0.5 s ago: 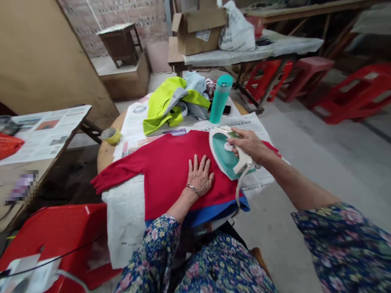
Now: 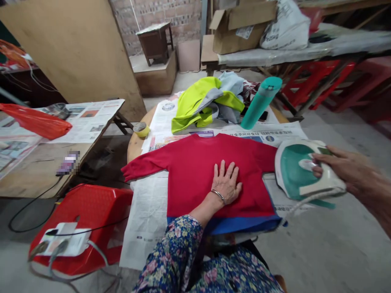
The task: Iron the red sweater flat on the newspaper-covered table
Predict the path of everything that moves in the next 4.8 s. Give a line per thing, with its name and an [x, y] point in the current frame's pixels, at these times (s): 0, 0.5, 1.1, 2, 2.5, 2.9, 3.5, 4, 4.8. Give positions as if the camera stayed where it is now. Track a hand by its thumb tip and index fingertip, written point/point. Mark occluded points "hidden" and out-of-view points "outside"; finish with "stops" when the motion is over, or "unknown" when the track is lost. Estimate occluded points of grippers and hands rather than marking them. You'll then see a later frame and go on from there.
teal and white iron: [287, 166] [307, 169] [263, 154] [202, 138] [233, 140] [192, 144] [239, 145] [236, 144] [192, 150]
left hand: [239, 183]/[238, 168] [237, 184]/[241, 170] [234, 182]/[234, 167] [251, 203]/[254, 183] [252, 203]/[255, 183] [254, 203]/[255, 183] [249, 198]/[251, 179] [243, 185]/[235, 166] [179, 170]/[184, 170]

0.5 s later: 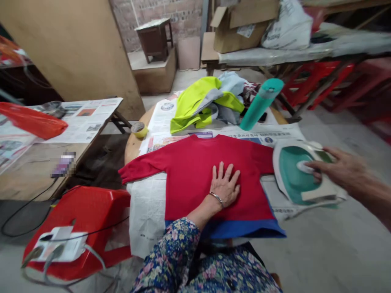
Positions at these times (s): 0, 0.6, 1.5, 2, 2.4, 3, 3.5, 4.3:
teal and white iron: [304, 173] [261, 158] [200, 140] [230, 142] [190, 147] [237, 148] [234, 147] [190, 153]
left hand: [235, 187]/[239, 173] [232, 185]/[231, 169] [249, 206]/[252, 186] [250, 206]/[253, 185] [251, 206]/[252, 186] [247, 201]/[249, 182] [241, 188]/[233, 168] [176, 174]/[182, 173]
right hand: [298, 159]/[302, 145] [253, 154]/[243, 142] [200, 136]/[189, 127] [230, 139]/[220, 129] [189, 143]/[177, 135] [240, 145]/[223, 135] [230, 141]/[224, 131] [182, 133]/[185, 133]

